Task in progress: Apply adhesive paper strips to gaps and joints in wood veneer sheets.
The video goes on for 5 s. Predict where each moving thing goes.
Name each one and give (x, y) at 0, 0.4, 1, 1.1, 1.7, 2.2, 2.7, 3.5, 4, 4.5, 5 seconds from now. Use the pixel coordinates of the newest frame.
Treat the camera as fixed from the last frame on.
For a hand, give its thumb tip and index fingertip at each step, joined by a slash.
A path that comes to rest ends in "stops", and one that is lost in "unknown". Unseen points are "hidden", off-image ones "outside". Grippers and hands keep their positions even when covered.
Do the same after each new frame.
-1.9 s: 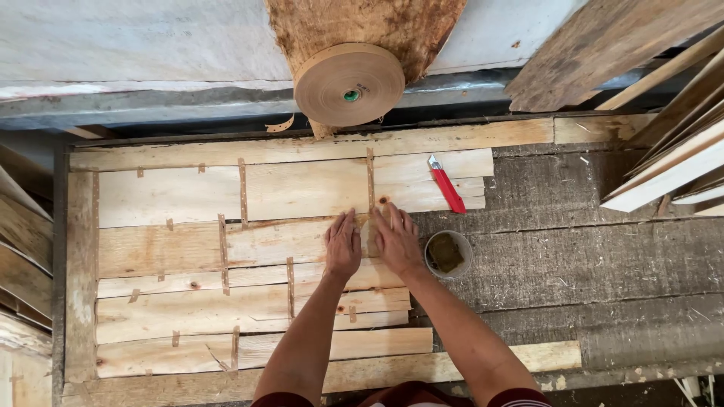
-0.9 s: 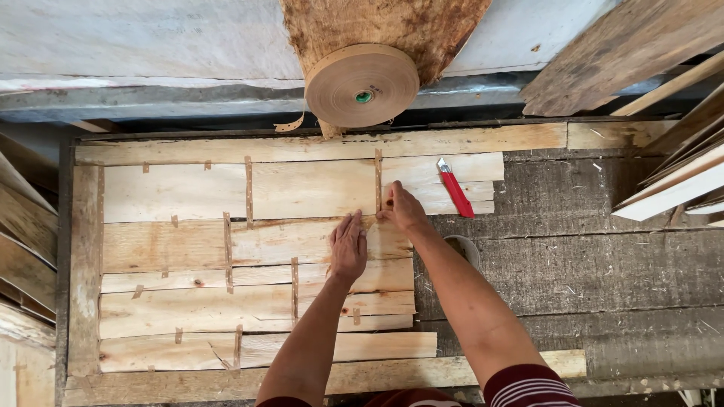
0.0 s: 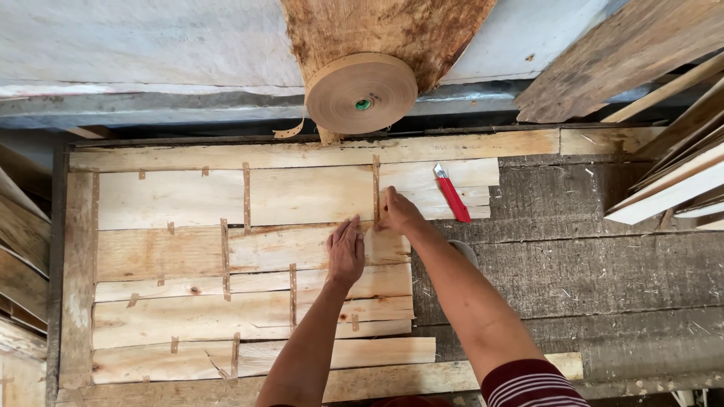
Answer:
short brown paper tape strip: (366, 227) (365, 215) (366, 213) (367, 213) (366, 180) (366, 173) (365, 171) (365, 170) (363, 170) (361, 167) (357, 167)
left hand: (360, 236)/(358, 217) (359, 221)/(361, 215) (360, 218)/(357, 200) (360, 215)/(359, 207) (362, 187)/(360, 182) (358, 180)/(359, 167) (358, 181)/(357, 161) (358, 181)/(359, 167) (358, 178)/(361, 170) (355, 175)/(358, 179) (354, 175)/(354, 171)
right hand: (374, 232)/(386, 193) (374, 234)/(387, 197) (374, 218)/(391, 197) (376, 218)/(391, 196) (372, 218)/(388, 197) (378, 173)/(394, 166) (373, 180)/(392, 163) (370, 170)/(394, 157) (369, 162)/(394, 161) (374, 156)/(389, 161) (378, 154)/(389, 164)

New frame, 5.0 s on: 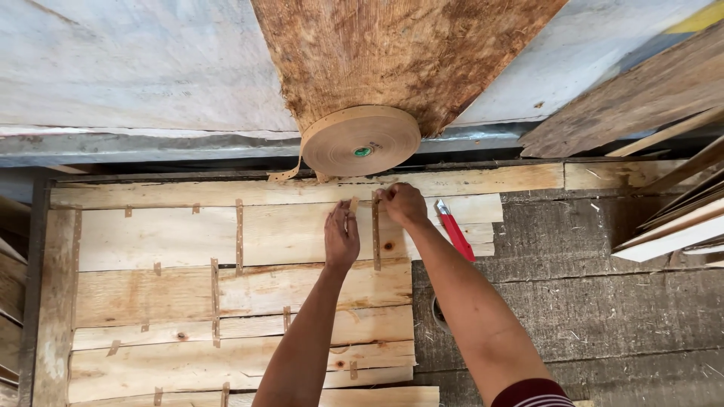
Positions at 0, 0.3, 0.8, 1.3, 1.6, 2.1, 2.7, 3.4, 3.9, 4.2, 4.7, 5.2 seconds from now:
short brown paper tape strip: (354, 206) (356, 210) (392, 259) (446, 307) (441, 305) (436, 298) (440, 293) (375, 254) (352, 202) (350, 199) (351, 196) (354, 202)
small brown paper tape piece: hidden hidden hidden hidden hidden hidden hidden (444, 256) (368, 185) (365, 184) (365, 185) hidden
left hand: (351, 214)/(351, 210) (353, 219)/(356, 222) (391, 266)/(390, 269) (433, 312)/(428, 309) (434, 311)/(422, 304) (430, 309)/(421, 299) (427, 300)/(419, 296) (371, 262)/(370, 266) (345, 211)/(348, 214) (343, 209)/(347, 214) (344, 209)/(347, 214) (350, 211)/(352, 219)
right hand: (377, 190)/(388, 200) (380, 196)/(388, 200) (398, 253)/(401, 253) (459, 302)/(466, 293) (448, 301)/(466, 289) (435, 299)/(460, 289) (432, 300)/(462, 287) (437, 254)/(444, 247) (373, 185)/(371, 184) (368, 183)/(367, 181) (363, 186)/(367, 185) (354, 192)/(365, 188)

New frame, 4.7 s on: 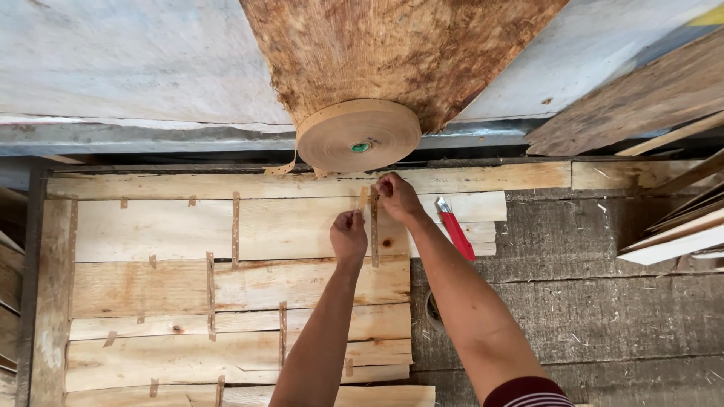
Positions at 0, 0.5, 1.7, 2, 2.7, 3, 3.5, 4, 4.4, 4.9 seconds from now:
left hand: (357, 211)/(360, 216) (363, 213)/(365, 221) (368, 214)/(367, 221) (368, 213)/(367, 219) (371, 211)/(369, 220) (376, 210)/(370, 220) (388, 229)/(384, 228) (361, 216)/(357, 205) (361, 219)/(356, 202) (361, 218)/(359, 209)
right hand: (377, 186)/(380, 185) (368, 193)/(379, 189) (366, 194)/(382, 188) (368, 199)/(384, 188) (367, 210)/(384, 189) (369, 210)/(385, 188) (369, 211)/(382, 182) (370, 197)/(383, 190) (369, 201)/(388, 182) (367, 202)/(387, 183)

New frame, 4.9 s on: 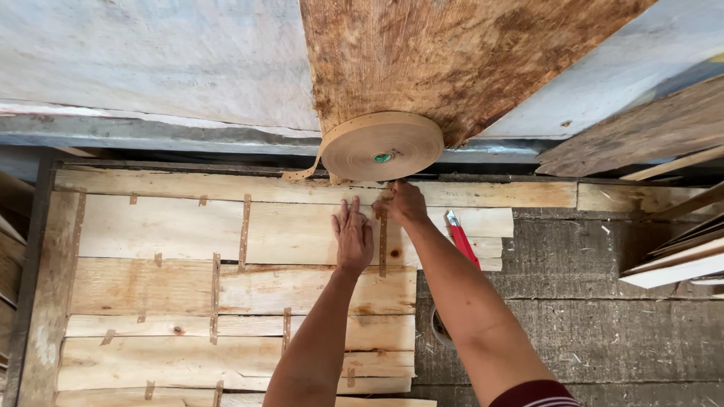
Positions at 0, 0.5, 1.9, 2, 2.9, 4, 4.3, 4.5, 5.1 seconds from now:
left hand: (367, 224)/(365, 215) (368, 223)/(363, 207) (370, 220)/(359, 196) (370, 219)/(365, 204) (371, 221)/(368, 217) (372, 219)/(370, 217) (371, 220)/(369, 217) (370, 218)/(369, 207) (372, 220)/(370, 218)
right hand: (373, 208)/(394, 191) (372, 204)/(394, 186) (377, 217)/(395, 188) (380, 217)/(394, 188) (376, 200)/(396, 192) (375, 198)/(393, 181) (374, 194)/(394, 189) (377, 201)/(397, 188) (393, 195)/(397, 192)

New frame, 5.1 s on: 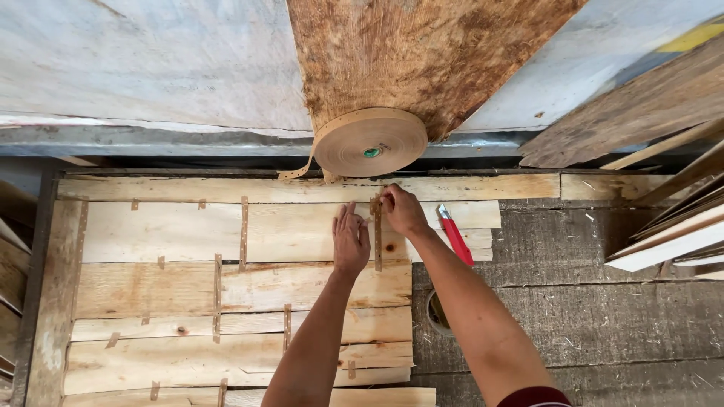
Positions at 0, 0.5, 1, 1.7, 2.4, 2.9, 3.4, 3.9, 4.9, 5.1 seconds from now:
small brown paper tape piece: (381, 196) (394, 255) (434, 310) (446, 306) (449, 304) (448, 301) (444, 301) (378, 297) (314, 239) (311, 237)
left hand: (363, 222)/(361, 221) (394, 262)/(394, 259) (434, 311)/(431, 308) (437, 301)/(433, 288) (445, 306)/(436, 292) (438, 302)/(436, 290) (436, 303)/(436, 294) (371, 300)/(369, 293) (281, 228)/(280, 203) (284, 227)/(281, 203)
right hand: (382, 197)/(386, 195) (398, 259)/(400, 255) (439, 309)/(440, 304) (445, 308)/(460, 294) (444, 304)/(458, 290) (447, 299)/(460, 289) (452, 299)/(457, 288) (386, 295)/(386, 292) (313, 239)/(317, 238) (311, 237)/(315, 237)

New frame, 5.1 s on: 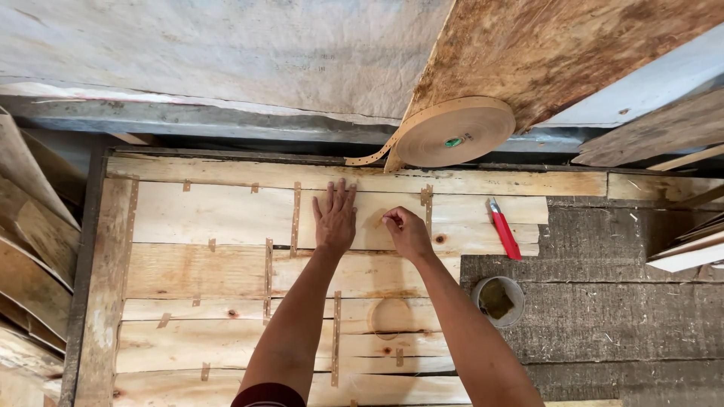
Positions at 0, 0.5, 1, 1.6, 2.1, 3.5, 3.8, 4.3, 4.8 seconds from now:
small brown paper tape piece: (384, 219) (376, 211) (365, 195) (364, 193) (363, 192) (364, 198) (363, 198) (367, 192) (367, 192)
right hand: (384, 219)/(386, 220) (377, 210)/(381, 210) (367, 189)/(371, 189) (367, 185)/(370, 185) (366, 184)/(371, 186) (360, 192)/(384, 192) (357, 196)/(384, 190) (357, 202)/(384, 186) (361, 203)/(387, 187)

